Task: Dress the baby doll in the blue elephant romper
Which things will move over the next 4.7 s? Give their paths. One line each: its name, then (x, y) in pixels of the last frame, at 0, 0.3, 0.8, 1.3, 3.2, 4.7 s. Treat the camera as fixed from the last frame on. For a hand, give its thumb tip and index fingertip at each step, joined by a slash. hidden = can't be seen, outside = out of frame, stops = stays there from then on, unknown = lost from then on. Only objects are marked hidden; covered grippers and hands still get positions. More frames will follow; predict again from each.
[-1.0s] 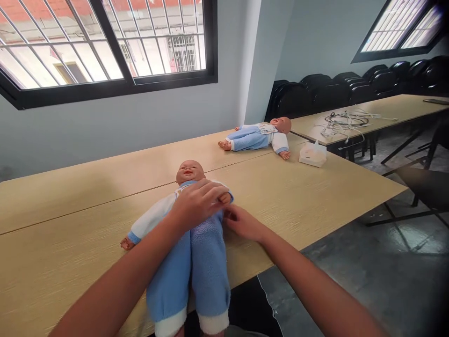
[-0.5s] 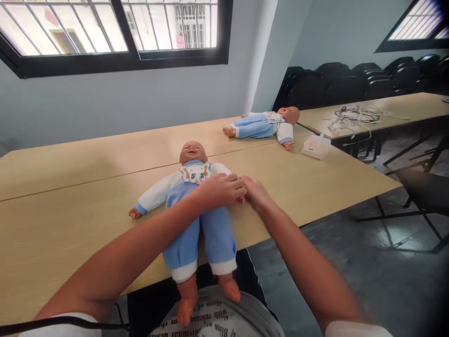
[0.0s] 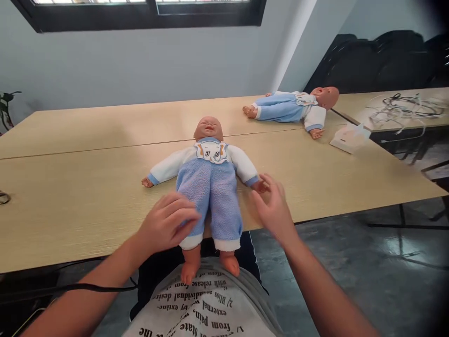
baby doll in white top: (207, 177) (208, 176) (207, 161) (207, 161) hidden (211, 165)
left hand: (197, 221)/(205, 218) (179, 245)/(185, 238) (192, 214)/(197, 210) (191, 226)/(192, 221) unknown
right hand: (253, 192)/(257, 177) (218, 268)/(213, 258) (209, 245)/(207, 228) (203, 244)/(203, 230) unknown

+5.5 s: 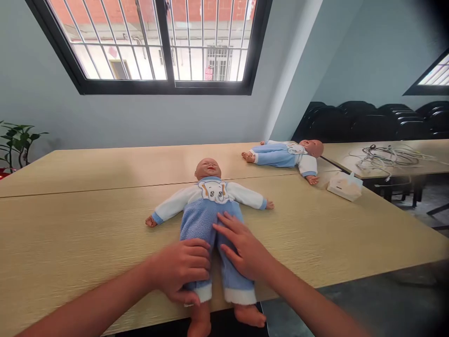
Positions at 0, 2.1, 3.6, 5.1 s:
baby doll in white top: (212, 215) (70, 156) (76, 160) (76, 160)
baby doll in white top: (285, 154) (285, 154) (280, 160) (214, 210)
blue elephant romper: (277, 155) (277, 155) (273, 159) (214, 224)
left hand: (202, 311)/(208, 284) (110, 152)/(109, 152) (209, 197)/(213, 198) (192, 249)/(195, 241)
right hand: (223, 246)/(211, 228) (229, 194)/(230, 198) (259, 172)/(258, 167) (242, 264)/(229, 257)

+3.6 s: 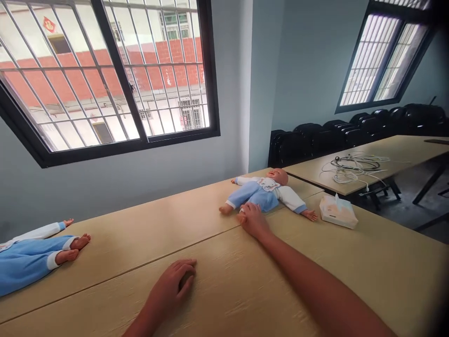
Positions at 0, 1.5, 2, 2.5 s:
baby doll in white top: (261, 194) (196, 308) (187, 297) (187, 297)
blue elephant romper: (255, 196) outside (183, 316) outside
left hand: (190, 276)/(196, 275) outside (169, 257)/(175, 251) (169, 259)/(171, 260)
right hand: (244, 216)/(241, 210) outside unknown

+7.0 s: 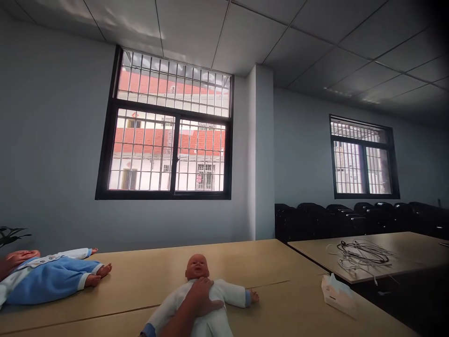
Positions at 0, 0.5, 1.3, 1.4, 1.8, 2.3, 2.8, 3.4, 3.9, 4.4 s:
blue elephant romper: hidden outside (203, 287) (202, 262) (198, 282) (220, 324) outside outside (212, 316) (220, 324)
left hand: (222, 303)/(217, 285) outside (176, 251)/(175, 252) (175, 236)/(174, 237) (195, 239)/(196, 235) outside/(205, 332) (181, 287)/(188, 278) (146, 326)/outside (179, 262)/(178, 247) (195, 247)/(196, 235)

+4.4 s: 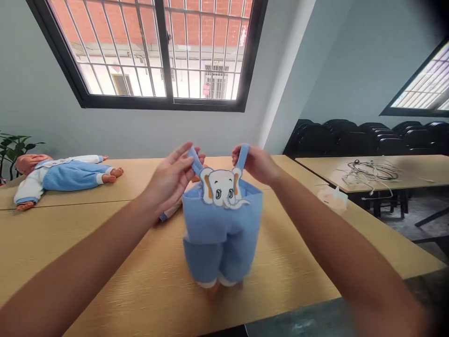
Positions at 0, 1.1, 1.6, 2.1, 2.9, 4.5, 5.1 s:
baby doll in white top: (204, 207) (204, 207) (204, 207) (204, 207) (204, 207) (200, 195) (203, 193)
blue elephant romper: (222, 225) (216, 227) (218, 244) (213, 241) (215, 253) (213, 255) (209, 256)
left hand: (194, 158)/(195, 143) (209, 205)/(206, 198) (204, 215)/(209, 216) (192, 216)/(201, 217) (199, 273)/(210, 245) (184, 242)/(186, 232) (193, 238)/(192, 225)
right hand: (240, 149)/(234, 154) (212, 185)/(214, 193) (211, 225)/(220, 226) (203, 237)/(198, 227) (206, 253)/(202, 241) (193, 212)/(198, 219) (206, 202)/(197, 225)

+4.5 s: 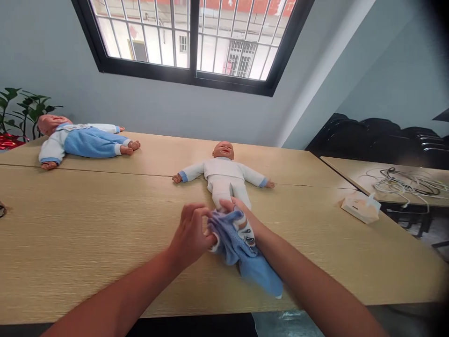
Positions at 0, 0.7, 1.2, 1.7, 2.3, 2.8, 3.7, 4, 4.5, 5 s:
baby doll in white top: (224, 181) (228, 179) (229, 181) (228, 181) (228, 182) (223, 196) stops
blue elephant romper: (239, 245) (233, 245) (226, 238) (224, 240) (229, 191) (221, 218) (226, 223) (222, 226) (224, 223) (223, 218)
left hand: (206, 227)/(211, 217) (216, 224)/(217, 211) (205, 206)/(207, 200) (208, 214)/(200, 197) (195, 217)/(189, 211) (202, 261)/(193, 251) (204, 226)/(205, 207) (236, 217)/(232, 212) (240, 223)/(237, 211) (234, 211)/(235, 206)
right hand: (218, 198)/(220, 205) (235, 190)/(221, 211) (222, 195)/(216, 199) (218, 197)/(208, 201) (245, 172)/(243, 173) (251, 201)/(241, 184) (245, 213)/(234, 198) (240, 200)/(237, 202) (245, 194)/(242, 196) (243, 206)/(236, 206)

